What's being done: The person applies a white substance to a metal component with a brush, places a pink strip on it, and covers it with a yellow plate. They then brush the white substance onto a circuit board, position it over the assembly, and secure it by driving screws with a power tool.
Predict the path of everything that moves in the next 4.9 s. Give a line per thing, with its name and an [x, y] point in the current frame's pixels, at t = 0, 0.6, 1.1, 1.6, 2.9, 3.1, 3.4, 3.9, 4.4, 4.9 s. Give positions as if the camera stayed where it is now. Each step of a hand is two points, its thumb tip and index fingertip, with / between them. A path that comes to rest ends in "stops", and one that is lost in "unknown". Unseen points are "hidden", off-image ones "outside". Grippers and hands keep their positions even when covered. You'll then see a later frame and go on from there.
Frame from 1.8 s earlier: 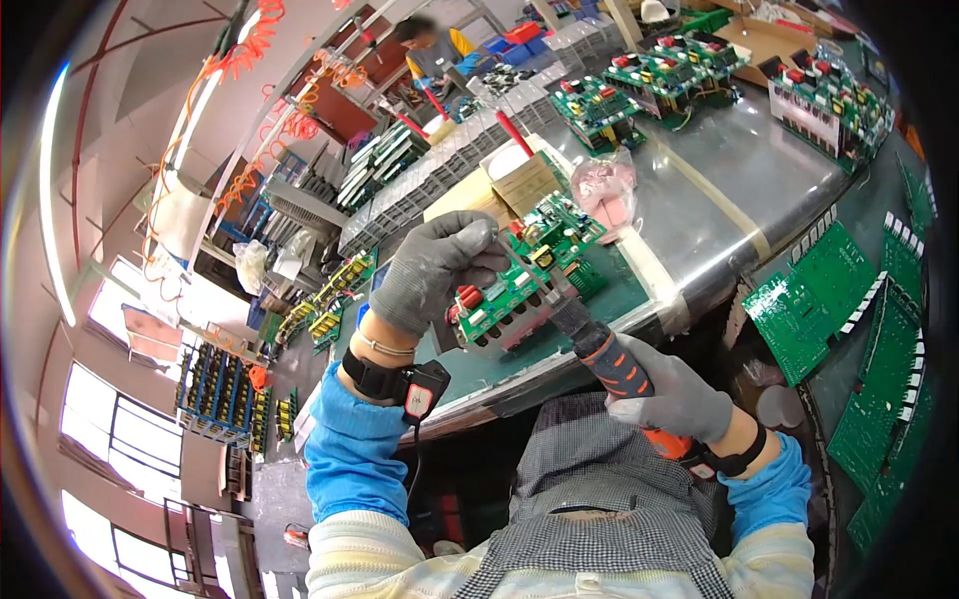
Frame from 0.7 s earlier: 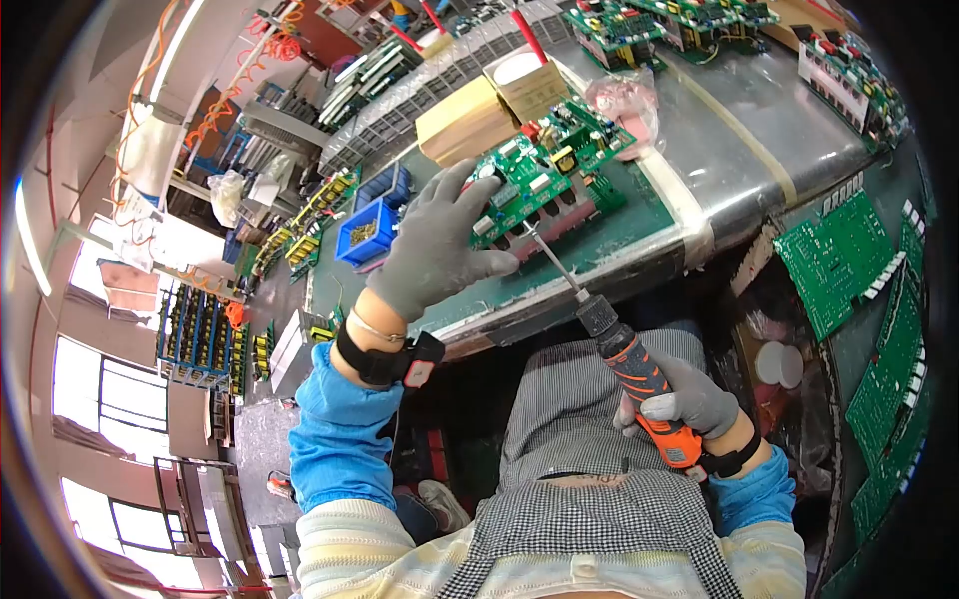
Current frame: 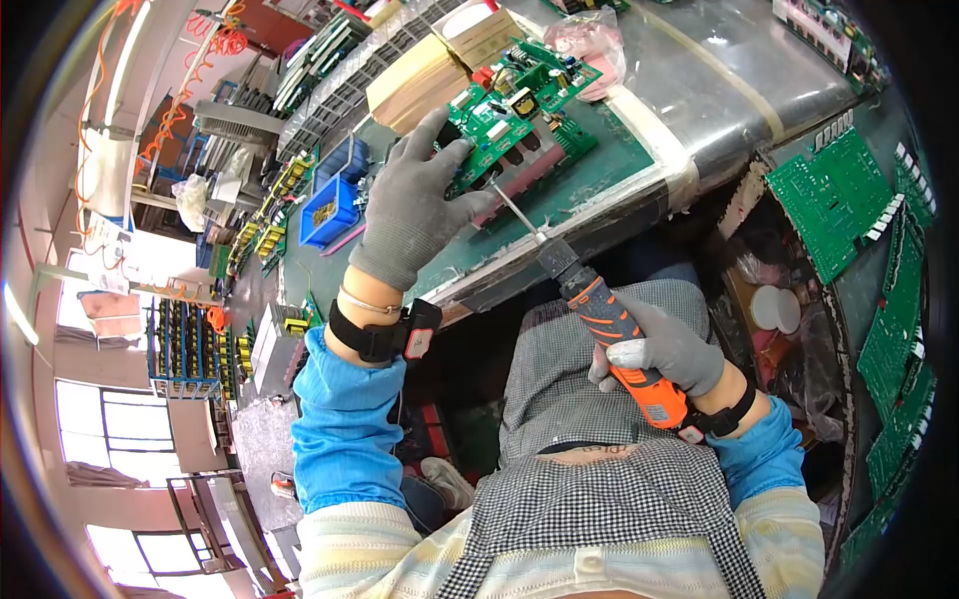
orange and grey power screwdriver: [611, 329] [608, 341] [602, 337] [589, 318] [693, 282] [711, 279] [744, 270] [681, 157] [659, 145] [620, 107]
green circuit board and heat sink assembly: [512, 120] [515, 118] [518, 119] [509, 132] [498, 145] [528, 138] [530, 129] [530, 129] [520, 129] [488, 141]
left hand: [487, 198]/[468, 147] [472, 187]/[466, 142] [468, 183]/[466, 140] [469, 183]/[461, 145] [542, 315]/[558, 236] [650, 231]/[635, 172] [673, 220]/[682, 171] [408, 224]/[401, 203] [450, 205]/[471, 182] [405, 251]/[415, 226]
right hand: [612, 358]/[585, 313] [623, 343]/[585, 338] [606, 346]/[577, 341] [604, 336]/[565, 334] [702, 292]/[675, 228] [723, 289]/[700, 234] [769, 269]/[742, 212] [704, 122]/[671, 120] [674, 106]/[650, 119] [622, 68]/[600, 82]

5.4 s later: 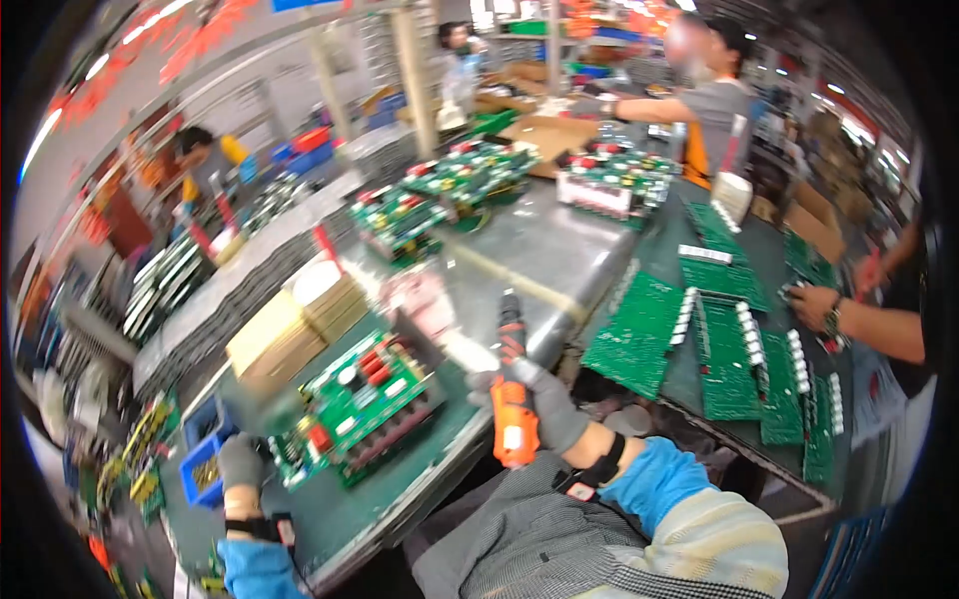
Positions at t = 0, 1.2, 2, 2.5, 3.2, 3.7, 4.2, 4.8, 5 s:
orange and grey power screwdriver: [512, 389] [486, 393] [484, 511] [506, 507] [528, 403] [482, 380] [517, 490] stops
left hand: [251, 444]/[256, 441] [256, 504]/[251, 480] [300, 465]/[319, 450] [355, 446]/[353, 437] [397, 419]/[371, 361] [393, 402]/[365, 354] [399, 435]/[361, 350] [397, 420]/[362, 352] [395, 414]/[361, 353]
right hand: [516, 360]/[483, 370] [483, 366]/[454, 369] [502, 546]/[461, 497] [526, 534]/[481, 502] [540, 409]/[509, 396] [487, 374]/[466, 370] [537, 506]/[496, 488] [521, 505]/[488, 489] [518, 505]/[490, 490]

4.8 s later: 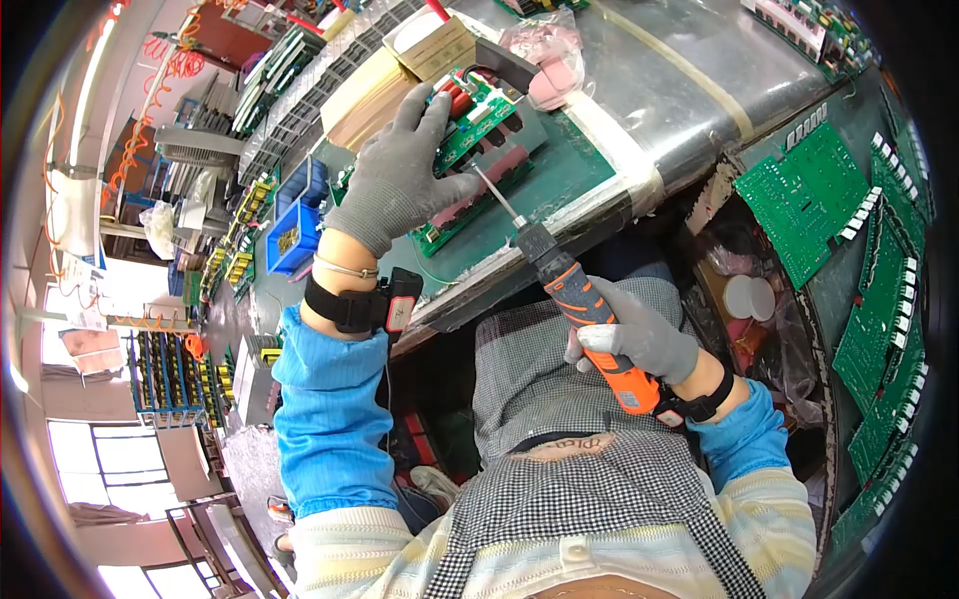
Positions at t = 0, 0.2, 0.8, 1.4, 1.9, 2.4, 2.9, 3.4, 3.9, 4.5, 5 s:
orange and grey power screwdriver: [587, 314] [588, 315] [595, 332] [592, 331] [593, 324] [642, 324] [640, 126] [613, 123] stops
green circuit board and heat sink assembly: [447, 156] [447, 156] [449, 152] [444, 149] [440, 153] [399, 160] [416, 171] [404, 168] [425, 133] [712, 22] [720, 31]
left hand: [473, 181]/[441, 93] [472, 173]/[440, 95] [455, 170]/[440, 99] [456, 162]/[439, 98] [457, 161]/[438, 100] [442, 174]/[404, 100] [319, 236]/[334, 207] [332, 218]/[343, 188] [283, 175]/[307, 148] [638, 17]/[644, 15] [664, 70]/[687, 82]
right hand: [585, 341]/[562, 300] [581, 338]/[563, 303] [603, 321]/[554, 316] [591, 320]/[549, 313] [590, 308]/[554, 316] [631, 340]/[601, 299] [610, 125]/[615, 102] [543, 61]/[515, 46] [537, 44]/[535, 36] outside [683, 20]/outside

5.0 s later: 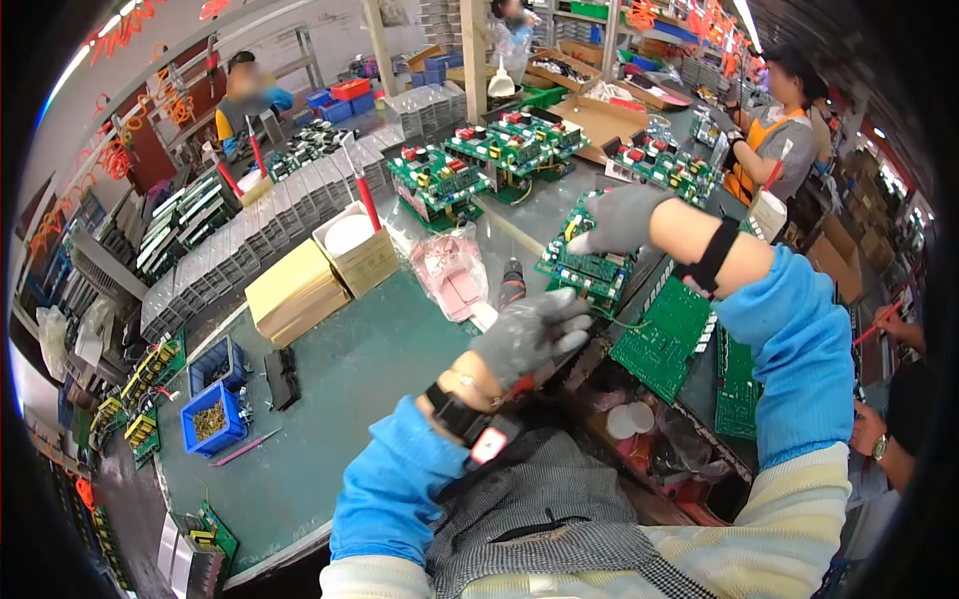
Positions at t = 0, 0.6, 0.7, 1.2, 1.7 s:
green circuit board and heat sink assembly: [599, 249] [587, 226] [583, 217] [593, 209] [607, 203]
left hand: [563, 293]/[576, 295] [321, 428]/[342, 408] [318, 436]/[336, 415] [309, 457]/[324, 439] [307, 462]/[321, 441]
right hand: [578, 252]/[602, 216] [595, 270]/[578, 211] [611, 261]/[579, 201] [648, 241]/[629, 206] [608, 207]/[597, 181]

